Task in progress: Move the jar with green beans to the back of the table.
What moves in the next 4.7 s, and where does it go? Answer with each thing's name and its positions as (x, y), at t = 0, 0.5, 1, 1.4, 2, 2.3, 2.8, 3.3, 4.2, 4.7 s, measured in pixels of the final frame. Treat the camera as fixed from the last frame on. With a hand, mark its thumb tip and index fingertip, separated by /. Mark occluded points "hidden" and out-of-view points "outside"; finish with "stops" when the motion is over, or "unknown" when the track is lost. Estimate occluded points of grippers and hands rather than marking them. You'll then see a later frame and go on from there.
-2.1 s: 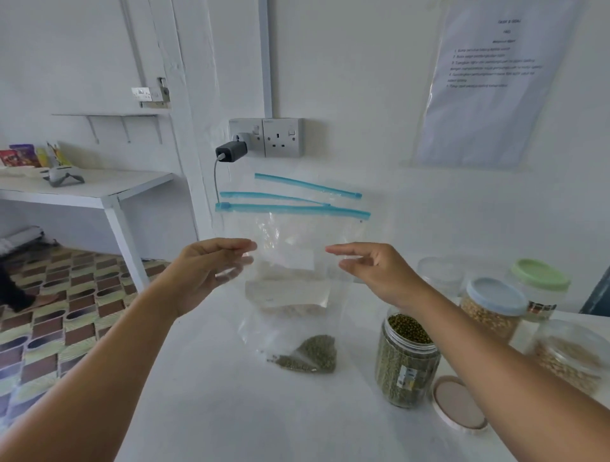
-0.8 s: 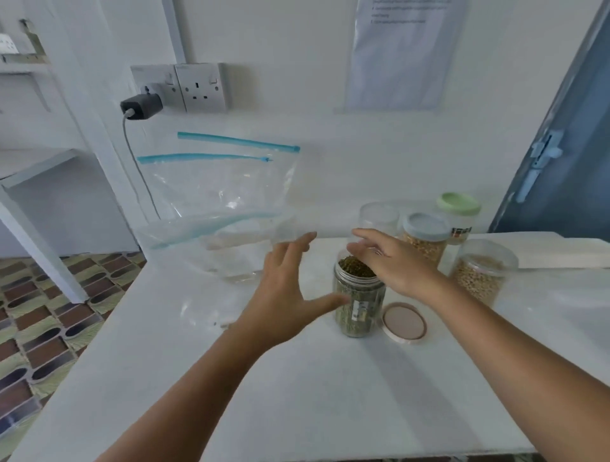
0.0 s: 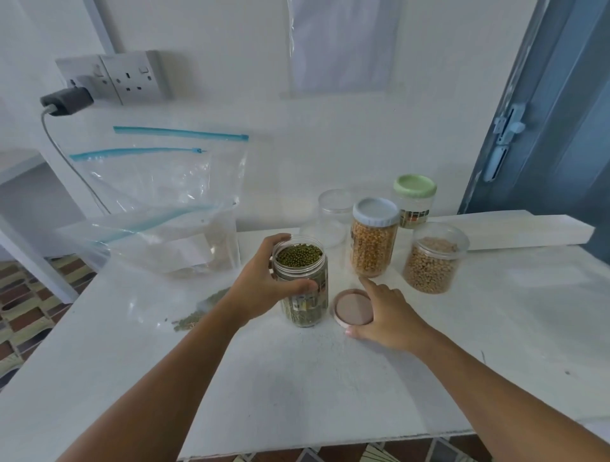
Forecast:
labelled jar of green beans: (303, 289) (302, 289) (302, 289) (302, 291) (302, 290) (302, 291) (279, 280) (280, 238) (295, 219) (295, 219)
beige jar lid: (353, 309) (319, 245) (293, 249) (291, 252) (298, 253) (296, 254) (272, 244) (274, 206) (293, 191) (293, 191)
small transparent jar: (316, 236) (316, 236) (316, 236) (316, 236) (316, 236) (316, 236) (316, 236) (316, 236) (315, 233) (317, 269)
transparent jar lid: hidden hidden hidden hidden hidden hidden hidden hidden (318, 230) (301, 263)
left hand: (315, 288)/(293, 238) (311, 290)/(293, 240) (311, 290)/(298, 238) (310, 291)/(286, 233) (312, 293)/(287, 235) (314, 294)/(281, 234) (295, 280)/(264, 236) (287, 236)/(260, 196) (297, 232)/(261, 190) (319, 300)/(287, 246)
right hand: (340, 332)/(361, 274) (304, 268)/(324, 201) (283, 278)/(284, 208) (276, 278)/(284, 208) (290, 281)/(303, 223) (285, 283)/(302, 239) (267, 263)/(277, 234) (263, 216)/(285, 206) (295, 226)/(323, 213) (291, 283)/(309, 248)

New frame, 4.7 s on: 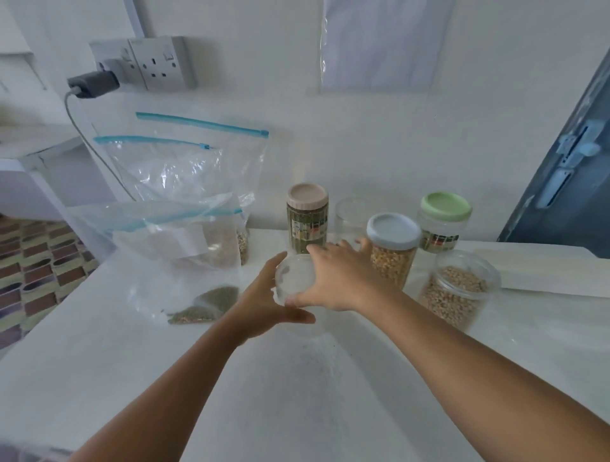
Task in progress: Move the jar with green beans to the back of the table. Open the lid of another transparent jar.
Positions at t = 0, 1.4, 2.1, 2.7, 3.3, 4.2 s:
small transparent jar: (300, 295) (306, 314) (305, 314) (303, 312) (303, 314) (283, 300)
transparent jar lid: (298, 276) (296, 288) (295, 290) (296, 287) (296, 288) (350, 312)
left hand: (313, 320)/(290, 255) (327, 332)/(309, 264) (328, 332)/(307, 261) (325, 328)/(302, 256) (326, 334)/(303, 257) (298, 318)/(282, 260)
right hand: (282, 298)/(312, 260) (297, 316)/(302, 255) (287, 306)/(304, 253) (291, 309)/(312, 254) (284, 310)/(304, 261) (337, 340)/(371, 285)

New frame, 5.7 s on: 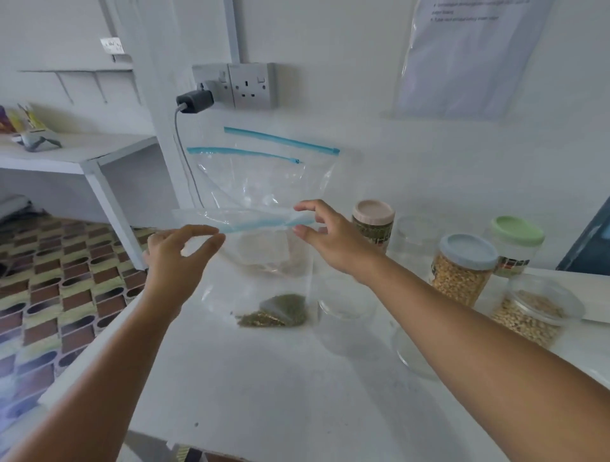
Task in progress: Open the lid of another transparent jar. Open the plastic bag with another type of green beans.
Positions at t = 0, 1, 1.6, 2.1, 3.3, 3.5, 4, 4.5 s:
clear zip bag with blue seal and white label (green bean bag): (259, 269) (264, 251) (261, 245) (260, 243) (264, 247) (270, 242) (271, 236) (268, 234)
left hand: (222, 235)/(220, 231) (193, 219)/(203, 202) (198, 196)/(202, 183) (199, 190)/(205, 178) (242, 299)/(247, 290) (236, 297)/(238, 286) (194, 279)/(198, 267) (194, 269)/(202, 255)
right hand: (294, 226)/(293, 209) (313, 205)/(307, 191) (312, 171)/(323, 128) (296, 188)/(294, 160) (294, 203)/(283, 190) (301, 191)/(289, 184) (311, 199)/(305, 188) (318, 205)/(312, 194)

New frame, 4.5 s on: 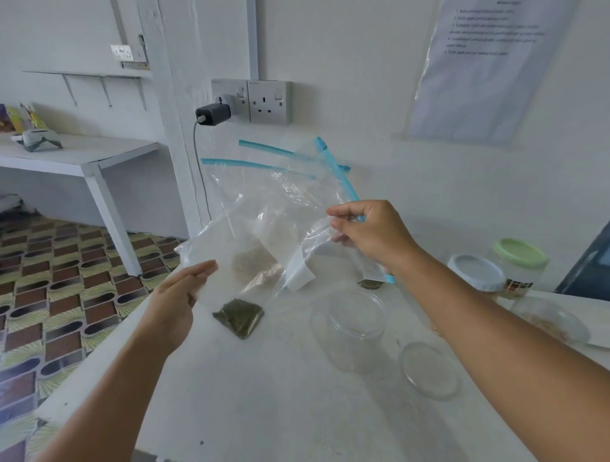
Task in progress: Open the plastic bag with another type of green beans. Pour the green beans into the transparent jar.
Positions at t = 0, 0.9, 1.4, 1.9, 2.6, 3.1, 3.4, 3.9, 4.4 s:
clear zip bag with blue seal and white label (green bean bag): (281, 248) (278, 239) (275, 223) (285, 225) (293, 217) (296, 216) (300, 209) (298, 207) (303, 191)
left hand: (203, 280)/(213, 267) (190, 231)/(193, 219) (183, 184)/(189, 172) (216, 189)/(208, 157) (229, 153)/(221, 121) (243, 147)/(237, 117) (238, 134)/(233, 102) (245, 123)/(242, 93) (249, 105)/(244, 75)
right hand: (333, 222)/(329, 211) (354, 243)/(349, 224) (347, 250)/(347, 229) (353, 260)/(356, 237) (359, 263)/(360, 239) (359, 270)/(361, 245) (360, 267)/(364, 240) (358, 269)/(360, 242) (360, 262)/(363, 233)

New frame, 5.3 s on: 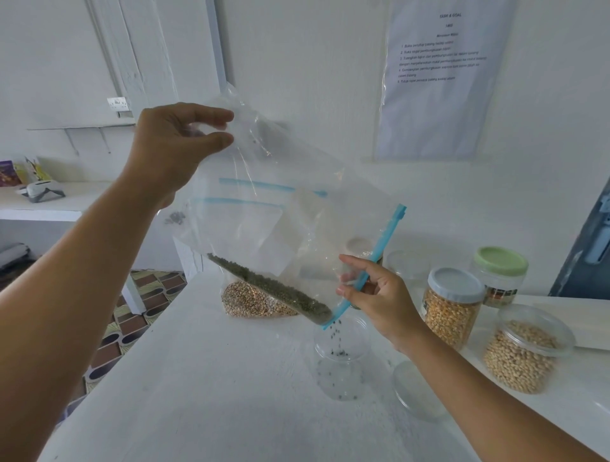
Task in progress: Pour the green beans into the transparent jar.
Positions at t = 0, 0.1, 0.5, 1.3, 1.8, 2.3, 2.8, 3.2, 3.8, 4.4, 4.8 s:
clear zip bag with blue seal and white label (green bean bag): (279, 217) (282, 219) (286, 224) (285, 222) (284, 219) (290, 215) (292, 219) (293, 218) (295, 218) stops
left hand: (232, 136)/(228, 111) (235, 139)/(233, 115) (241, 145)/(239, 121) (242, 143)/(239, 117) (243, 131)/(240, 104) (254, 126)/(251, 98) (263, 131)/(261, 104) (266, 135)/(263, 108) (272, 136)/(272, 108) (278, 125)/(278, 98) (283, 125)/(285, 99)
right hand: (339, 289)/(340, 259) (339, 291)/(340, 261) (342, 296)/(345, 266) (341, 296)/(342, 265) (339, 294)/(342, 262) (344, 297)/(347, 265) (343, 301)/(349, 269) stops

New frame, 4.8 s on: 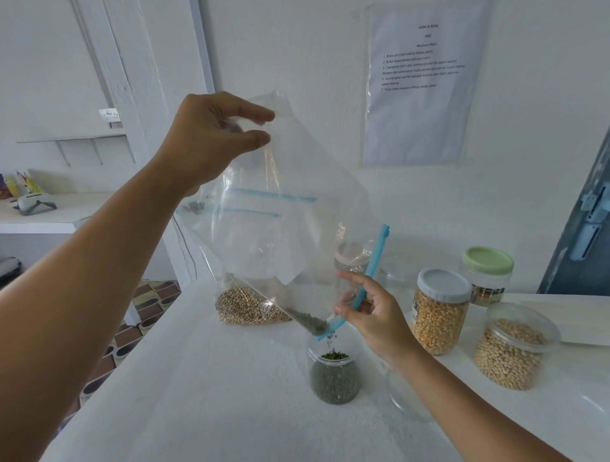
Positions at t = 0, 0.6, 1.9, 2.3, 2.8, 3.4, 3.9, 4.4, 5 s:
clear zip bag with blue seal and white label (green bean bag): (286, 221) (287, 222) (274, 255) (267, 284) (268, 282) (276, 298) (280, 283) (293, 273) (297, 273)
left hand: (268, 136)/(268, 110) (270, 135)/(271, 110) (262, 186)/(267, 171) (237, 246)/(246, 228) (230, 218)/(246, 208) (323, 384)/(319, 361) (275, 328)/(282, 316) (287, 295)/(293, 282) (307, 311)/(315, 295)
right hand: (335, 307)/(338, 274) (333, 308)/(337, 275) (339, 315)/(338, 289) (340, 313)/(338, 289) (338, 318)/(336, 292) (337, 318)/(336, 292) (335, 321)/(332, 294) (335, 323)/(333, 295) (341, 320)/(341, 291)

